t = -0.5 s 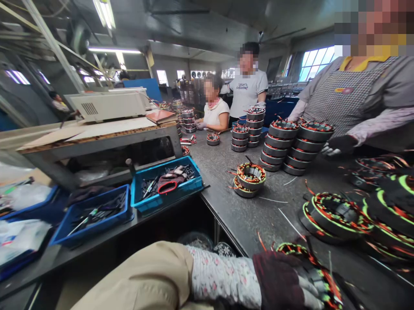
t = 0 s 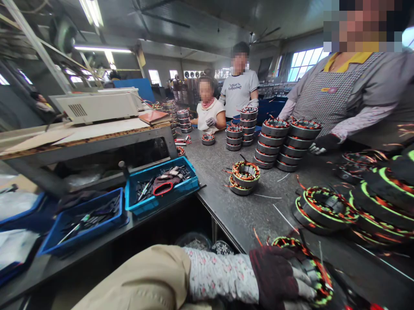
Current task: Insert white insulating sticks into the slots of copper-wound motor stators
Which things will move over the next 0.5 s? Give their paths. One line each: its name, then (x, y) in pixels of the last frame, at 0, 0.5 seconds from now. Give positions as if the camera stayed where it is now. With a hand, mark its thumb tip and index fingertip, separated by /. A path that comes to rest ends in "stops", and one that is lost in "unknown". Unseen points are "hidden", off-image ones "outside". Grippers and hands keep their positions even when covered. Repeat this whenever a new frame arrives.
left hand: outside/(310, 297) (303, 301)/(317, 293)

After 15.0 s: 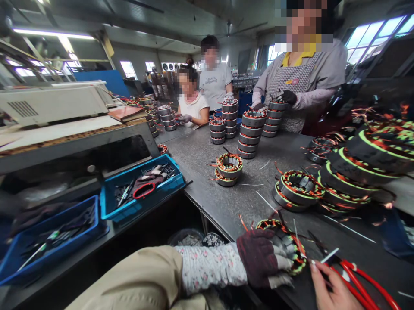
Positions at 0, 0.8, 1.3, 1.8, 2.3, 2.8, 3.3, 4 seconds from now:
left hand: (292, 286)/(291, 266) (293, 288)/(291, 266) (293, 288)/(290, 266) (293, 288)/(289, 266) (293, 289)/(289, 266) (292, 286)/(289, 264) (288, 267)/(293, 263) (288, 267)/(295, 266)
right hand: (308, 266)/(311, 267) (311, 271)/(311, 267) (309, 266)/(311, 267) (308, 266)/(311, 267) (308, 265)/(309, 267) (310, 264)/(309, 265) (307, 255)/(303, 256) (303, 253)/(300, 254)

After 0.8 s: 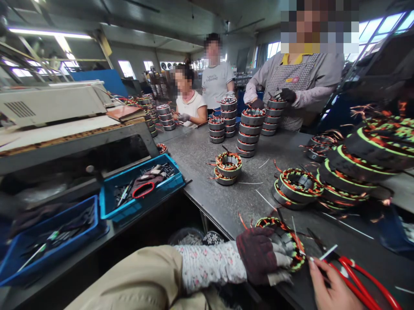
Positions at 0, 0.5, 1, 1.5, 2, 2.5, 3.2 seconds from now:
left hand: (292, 285)/(290, 263) (292, 284)/(289, 263) (292, 284)/(288, 263) (292, 286)/(288, 263) (291, 283)/(288, 261) (287, 264)/(292, 260) (287, 264)/(294, 263)
right hand: (310, 267)/(309, 264) (307, 263)/(309, 263) (307, 263)/(309, 264) (306, 262)/(308, 263) (309, 261)/(308, 262) (305, 252)/(302, 253) (302, 250)/(299, 251)

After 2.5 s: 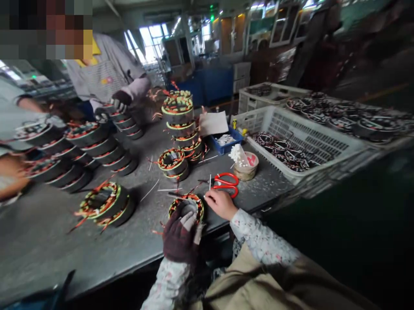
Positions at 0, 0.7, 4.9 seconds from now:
left hand: (196, 221)/(195, 216) (196, 222)/(196, 217) (210, 226)/(201, 214)

